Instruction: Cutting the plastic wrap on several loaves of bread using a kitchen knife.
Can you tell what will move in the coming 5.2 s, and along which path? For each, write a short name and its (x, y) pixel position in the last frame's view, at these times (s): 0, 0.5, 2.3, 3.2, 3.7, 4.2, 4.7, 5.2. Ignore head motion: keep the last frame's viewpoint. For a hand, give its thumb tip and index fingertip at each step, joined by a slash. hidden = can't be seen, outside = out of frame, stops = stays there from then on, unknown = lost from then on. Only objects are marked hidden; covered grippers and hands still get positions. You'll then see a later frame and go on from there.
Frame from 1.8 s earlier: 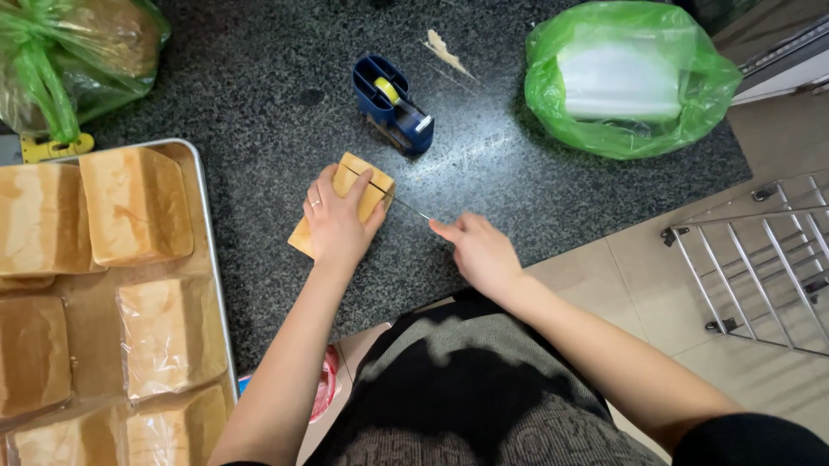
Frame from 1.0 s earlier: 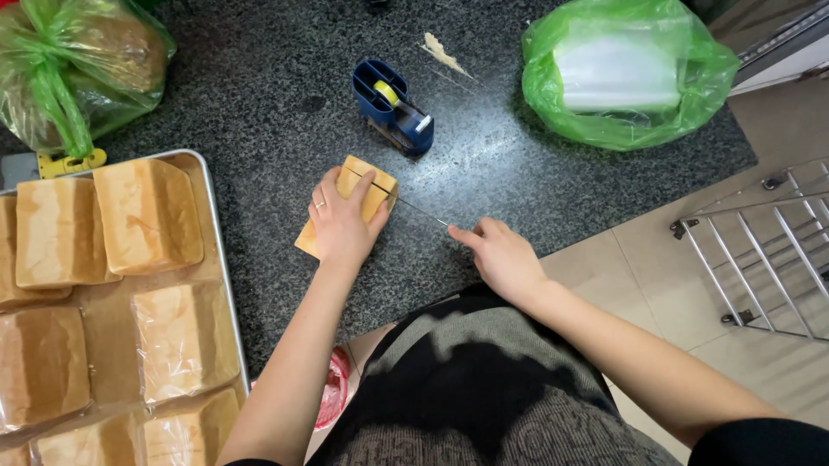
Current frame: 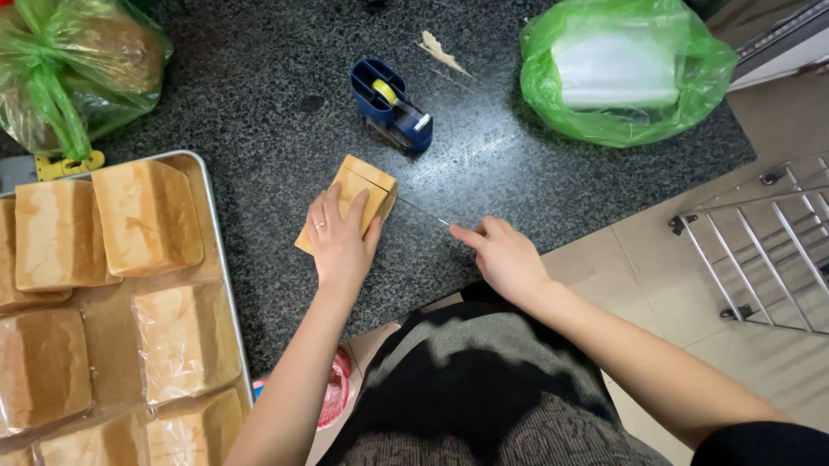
kitchen knife: (427, 214) (396, 193) (389, 193) (392, 196) (415, 208) (404, 204) (415, 208) (408, 207)
right hand: (483, 254)/(455, 233) (431, 224)/(407, 203) (435, 225)/(408, 203) (435, 230)/(410, 209) (463, 240)/(437, 223) (445, 234)/(419, 213) (461, 242)/(436, 224) (452, 238)/(423, 218)

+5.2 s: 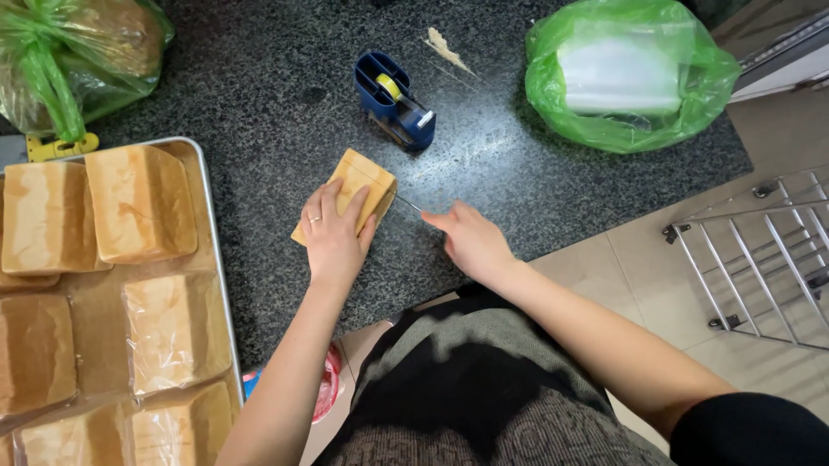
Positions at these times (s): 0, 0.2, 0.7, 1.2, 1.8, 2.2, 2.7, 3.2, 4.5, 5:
kitchen knife: (411, 205) (424, 213) (395, 195) (421, 210) (393, 195) (420, 212) (393, 194) (418, 211) (402, 203) (419, 214)
right hand: (454, 238)/(425, 216) (476, 253)/(451, 233) (428, 223)/(405, 202) (470, 251)/(447, 230) (425, 220)/(400, 201) (468, 252)/(445, 231) (427, 223)/(404, 203) (464, 252)/(441, 229) (433, 231)/(416, 210) (456, 249)/(442, 228)

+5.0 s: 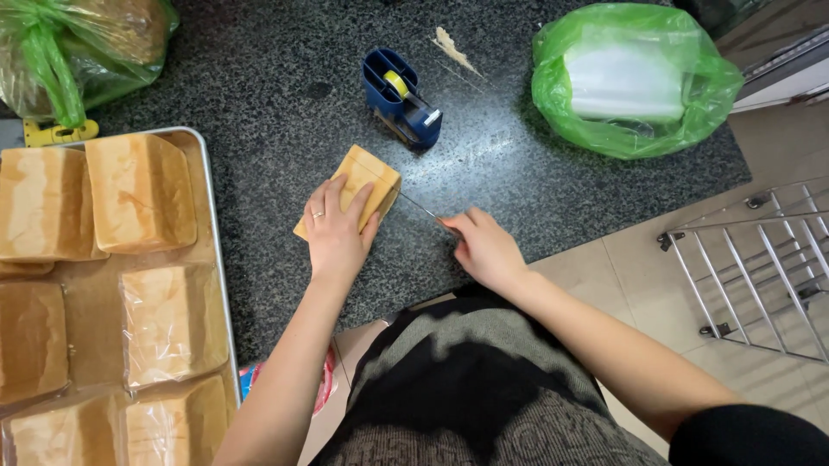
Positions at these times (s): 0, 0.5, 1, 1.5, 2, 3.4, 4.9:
kitchen knife: (424, 210) (408, 199) (426, 209) (405, 195) (432, 213) (406, 191) (414, 197)
left hand: (379, 211)/(372, 185) (382, 210)/(379, 176) (384, 208)/(390, 168) (382, 211)/(388, 170) (381, 215)/(373, 180) stops
right hand: (460, 246)/(446, 224) (437, 228)/(423, 209) (469, 250)/(455, 227) (433, 222)/(415, 204) (473, 253)/(457, 230) (436, 221)/(419, 200) (445, 230)/(428, 207)

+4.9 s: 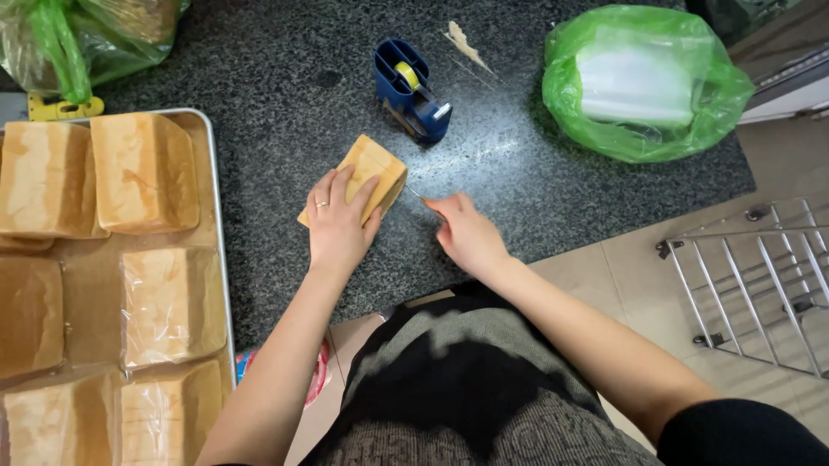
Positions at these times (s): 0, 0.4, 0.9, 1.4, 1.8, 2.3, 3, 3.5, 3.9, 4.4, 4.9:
kitchen knife: (414, 195) (419, 196) (423, 197) (429, 201) (425, 201) (430, 207) (410, 191) (437, 208) (410, 191) (437, 211) (414, 192)
right hand: (445, 230)/(429, 207) (451, 234)/(437, 210) (450, 231)/(438, 210) (443, 216)/(430, 196) (433, 211)/(421, 193) (461, 241)/(452, 217) (429, 217)/(419, 196) (473, 247)/(461, 223) (430, 212)/(418, 192) (471, 249)/(462, 230) (426, 211)/(420, 196)

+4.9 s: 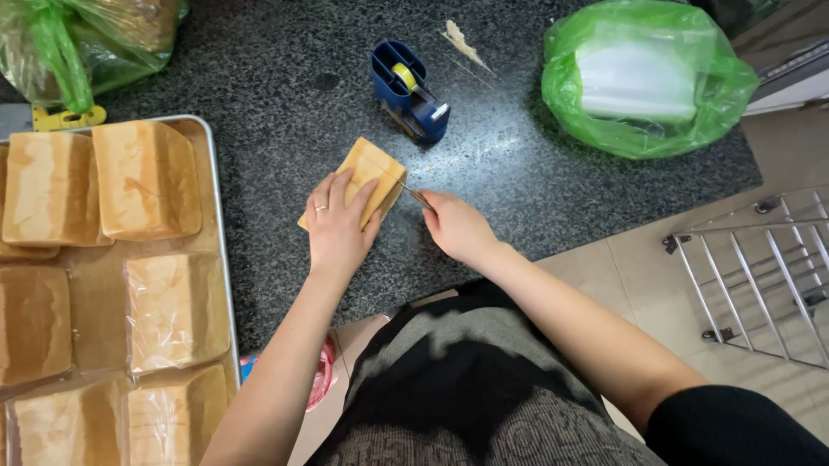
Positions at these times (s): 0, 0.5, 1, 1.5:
kitchen knife: (413, 193) (431, 205) (419, 197) (429, 202)
right hand: (426, 212)/(419, 197) (455, 234)/(447, 217) (433, 218)/(427, 205) (447, 228)/(445, 217)

